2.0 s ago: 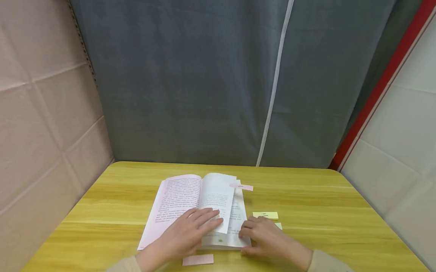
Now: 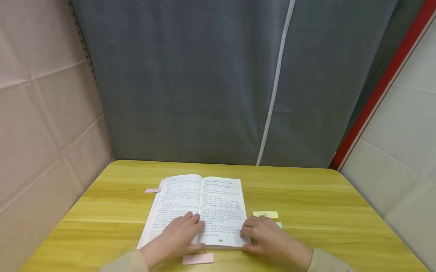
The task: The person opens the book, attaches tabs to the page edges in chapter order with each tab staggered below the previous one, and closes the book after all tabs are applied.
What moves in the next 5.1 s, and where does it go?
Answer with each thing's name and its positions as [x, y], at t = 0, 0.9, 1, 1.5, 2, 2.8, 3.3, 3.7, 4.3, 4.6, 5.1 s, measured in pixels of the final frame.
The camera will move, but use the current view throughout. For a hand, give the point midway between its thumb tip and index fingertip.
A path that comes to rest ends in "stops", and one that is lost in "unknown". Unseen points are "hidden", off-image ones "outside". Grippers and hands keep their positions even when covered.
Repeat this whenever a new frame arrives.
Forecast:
left hand: [204, 239] [204, 239] [203, 239] [202, 239] [202, 239] [195, 222] [185, 220] [191, 230] [208, 235] stops

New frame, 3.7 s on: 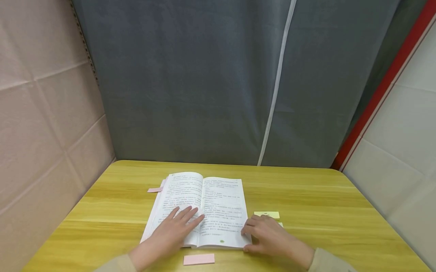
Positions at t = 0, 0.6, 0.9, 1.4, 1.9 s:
left hand: [192, 228] [209, 234] [210, 236] [208, 235] [203, 234]

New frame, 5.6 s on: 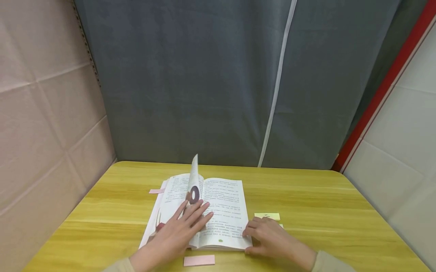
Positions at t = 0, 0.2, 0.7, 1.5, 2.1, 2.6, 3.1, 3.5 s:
left hand: [199, 226] [196, 226] [202, 238] [206, 239] [203, 239] [196, 224] [190, 222] [185, 227]

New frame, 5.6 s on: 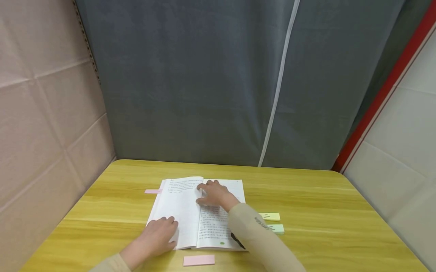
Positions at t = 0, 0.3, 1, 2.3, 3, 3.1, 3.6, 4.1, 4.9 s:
right hand: [196, 197] [195, 197] [194, 202] [194, 210] [195, 214] [195, 214] [195, 216] [194, 221] [193, 228]

